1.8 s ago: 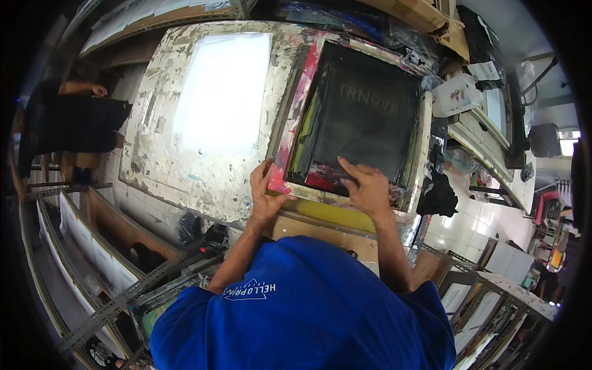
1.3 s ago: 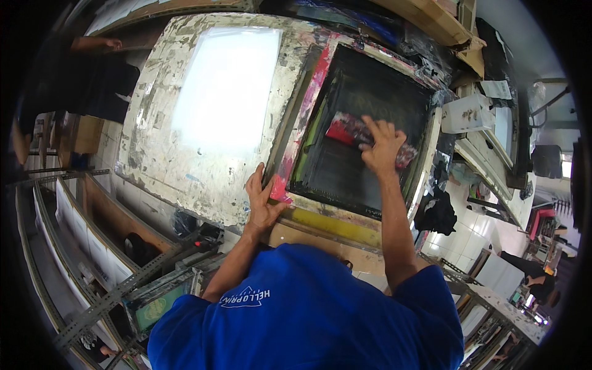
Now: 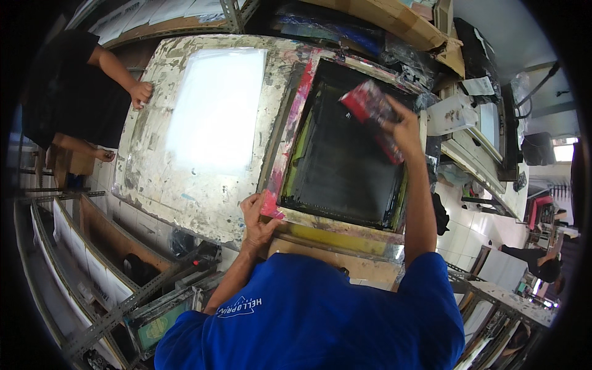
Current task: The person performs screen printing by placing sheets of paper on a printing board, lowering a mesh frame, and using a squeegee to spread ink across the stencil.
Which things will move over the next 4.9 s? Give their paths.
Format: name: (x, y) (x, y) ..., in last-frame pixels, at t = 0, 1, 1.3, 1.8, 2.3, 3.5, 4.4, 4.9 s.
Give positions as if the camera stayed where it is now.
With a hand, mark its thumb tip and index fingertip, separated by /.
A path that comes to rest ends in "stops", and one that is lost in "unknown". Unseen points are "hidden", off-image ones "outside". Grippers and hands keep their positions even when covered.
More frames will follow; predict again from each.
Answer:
wooden screen printing frame: (346, 148) (428, 94) (419, 91) (401, 66) (378, 57) (390, 64) (403, 67) (394, 67)
red ink-stained squeegee: (377, 120) (463, 73) (449, 67) (436, 42) (434, 41) (435, 42) (431, 40) (424, 47)
white sheet: hidden (409, 175) (391, 165) (394, 160) (227, 149) (41, 171) hidden hidden
white sheet: hidden hidden hidden hidden hidden (296, 146) (352, 155) (351, 155)
left hand: (287, 222)/(266, 192) (326, 90)/(321, 79) (325, 89)/(325, 76) (282, 87)/(282, 86) (159, 144)/(154, 143) (301, 173)/(292, 147) (352, 190)/(359, 163) (350, 192)/(357, 168)
right hand: (380, 123)/(383, 94) (463, 83)/(470, 39) (454, 84)/(459, 38) (457, 64)/(457, 32) (453, 60)/(449, 22) (454, 67)/(445, 23) (452, 61)/(453, 30) (451, 61)/(450, 32)

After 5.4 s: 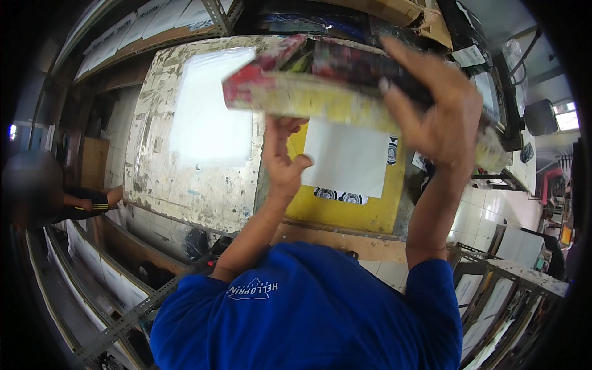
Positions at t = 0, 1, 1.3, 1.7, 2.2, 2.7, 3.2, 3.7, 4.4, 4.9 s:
wooden screen printing frame: (347, 88) (349, 126) (340, 127) (339, 127) (343, 128) (354, 111) (372, 68) (346, 51) (338, 37) (347, 29)
red ink-stained squeegee: (379, 72) (352, 142) (359, 92) (358, 63) (367, 66) (363, 162) (401, 40) (379, 29) (415, 21) (380, 3)
white sheet: (346, 157) (346, 157) (346, 157) (346, 157) (346, 157) (346, 157) (346, 157) (346, 157) (346, 129) (248, 134)
left hand: (315, 161)/(272, 108) (289, 203)/(272, 178) (292, 206)/(272, 179) (292, 207)/(271, 180) (292, 206)/(270, 181) (284, 175)/(257, 155) (283, 91)/(264, 74) (323, 87)/(313, 73) (315, 74)/(315, 72) (183, 123)/(184, 122)
right hand: (395, 89)/(387, 42) (349, 151)/(344, 123) (355, 99)/(350, 73) (356, 67)/(351, 48) (370, 70)/(366, 48) (358, 169)/(349, 132) (381, 46)/(386, 9) (394, 36)/(400, 2) (400, 15)/outside (386, 13)/outside

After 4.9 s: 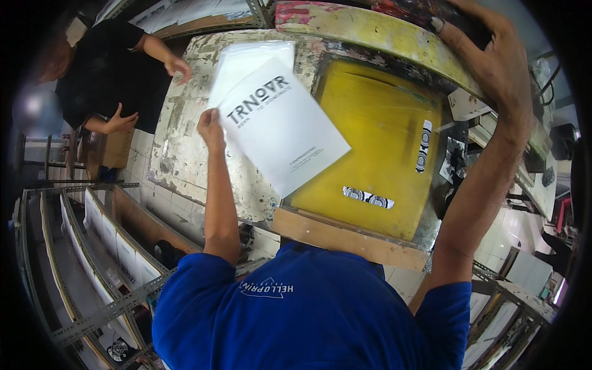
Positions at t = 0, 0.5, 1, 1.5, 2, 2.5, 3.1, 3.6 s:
wooden screen printing frame: (393, 37) (390, 38) (392, 34) (391, 32) (400, 38) (405, 38) (399, 45) (380, 125)
red ink-stained squeegee: (426, 15) (427, 15) (427, 12) (425, 10) (428, 12) (416, 16) (446, 35) (385, 170)
white sheet: (280, 127) (219, 146) (219, 146) (219, 146) (219, 146) hidden hidden hidden
white sheet: hidden hidden (252, 98) (251, 98) (328, 130) (380, 133) (380, 139) hidden
left hand: (215, 110)/(216, 110) (211, 125)/(200, 118) (276, 124)/(274, 121) (270, 113)/(269, 111) (337, 151)/(331, 128) (388, 160)/(392, 136) (388, 168)/(393, 142) (323, 191)/(301, 157)
right hand: (432, 26)/outside (437, 31)/outside (438, 29)/outside (434, 25)/outside (439, 26)/outside (432, 19)/(438, 0) (433, 29)/(442, 1) (387, 173)/(386, 146)

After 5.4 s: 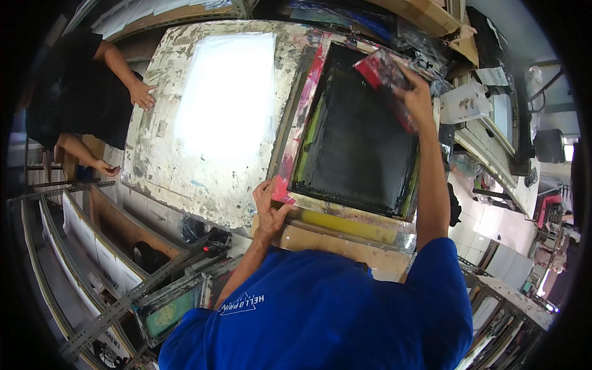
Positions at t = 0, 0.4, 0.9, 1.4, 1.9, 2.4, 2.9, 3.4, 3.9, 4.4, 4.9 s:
wooden screen printing frame: (359, 131) (382, 133) (406, 63) (421, 65) (415, 63) (413, 61) (383, 125) (363, 131) (357, 131) (360, 138) (365, 137)
red ink-stained squeegee: (390, 88) (384, 178) hidden hidden hidden (423, 32) (386, 166) (388, 101) (383, 65) (388, 63) (384, 57)
white sheet: hidden hidden (398, 155) (367, 141) (369, 139) (282, 123) (239, 142) stops
left hand: (299, 207)/(275, 179) (303, 180)/(263, 148) (324, 71)/(317, 61) (335, 78)/(334, 72) (333, 67)/(335, 66) (212, 82)/(210, 80) (285, 182)/(269, 146) (301, 205)/(275, 181) (298, 210)/(270, 186) (292, 208)/(263, 184) (294, 201)/(272, 178)
right hand: (392, 92)/(394, 65) (390, 191)/(385, 151) (466, 65)/(469, 26) (485, 76)/(473, 31) (487, 61)/(473, 23) (470, 56)/(463, 19) (389, 184)/(400, 144) (386, 107)/(387, 90) (375, 62)/(373, 48) (404, 73)/(408, 65) (446, 157)/(452, 154)

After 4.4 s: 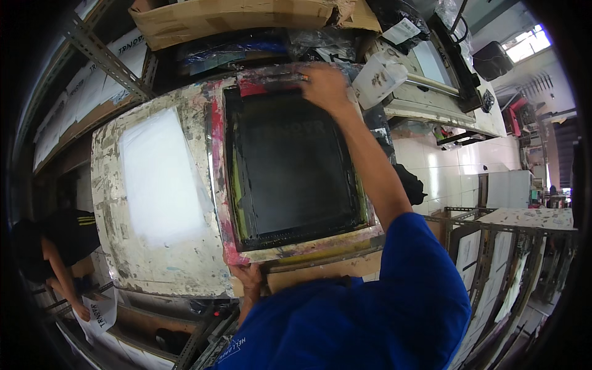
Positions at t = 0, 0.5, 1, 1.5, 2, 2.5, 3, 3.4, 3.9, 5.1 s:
black rag: (410, 185) (410, 185) (410, 185) (410, 185) (410, 185) (410, 185) (410, 185) (410, 185) (405, 192) (358, 234)
small ink scraper: hidden hidden (332, 195) (334, 194) (337, 197) (333, 190) (345, 188) (402, 141) hidden hidden
left hand: (260, 257)/(227, 245) (259, 250)/(230, 238) (265, 245)/(233, 233) (262, 244)/(235, 236) (265, 246)/(233, 234) (265, 247)/(234, 235) (260, 246)/(233, 237) (258, 246)/(232, 237) (247, 244)/(217, 237) (252, 252)/(203, 232)
right hand: (305, 83)/(306, 72) (387, 139)/(392, 132) (328, 199)/(327, 190) (330, 197)/(329, 190) (331, 204)/(332, 199) (331, 197)/(333, 195) (348, 186)/(347, 180) (396, 152)/(401, 141) (412, 186)/(415, 182) (375, 197)/(359, 186)

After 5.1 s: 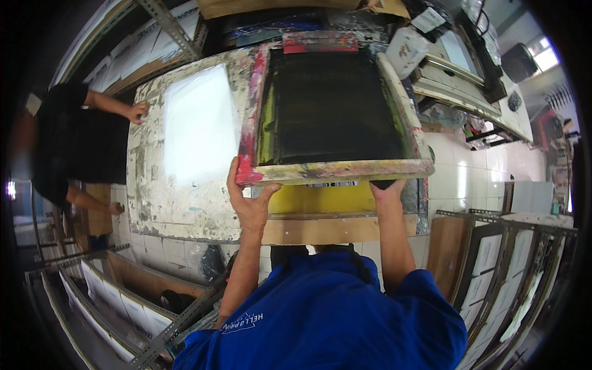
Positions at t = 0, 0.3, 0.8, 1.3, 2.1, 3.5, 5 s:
wooden screen printing frame: (331, 111) (330, 109) (329, 111) (340, 116) (331, 113) (324, 108) (321, 73)
white sheet: hidden hidden hidden hidden hidden (192, 128) (315, 141)
black rag: (383, 184) (387, 189) (394, 196) (399, 202) hidden hidden (418, 140)
left hand: (279, 184)/(236, 157) (282, 187)/(240, 160) (281, 190)/(240, 163) (276, 183)/(233, 157) (279, 187)/(238, 160) (283, 179)/(235, 155) (327, 144)/(318, 124)
right hand: (401, 156)/(386, 145) (333, 135)/(311, 130) (327, 133)/(305, 130) (418, 190)/(417, 182) (359, 161)/(353, 151) (452, 151)/(464, 130) (463, 85)/(457, 63)

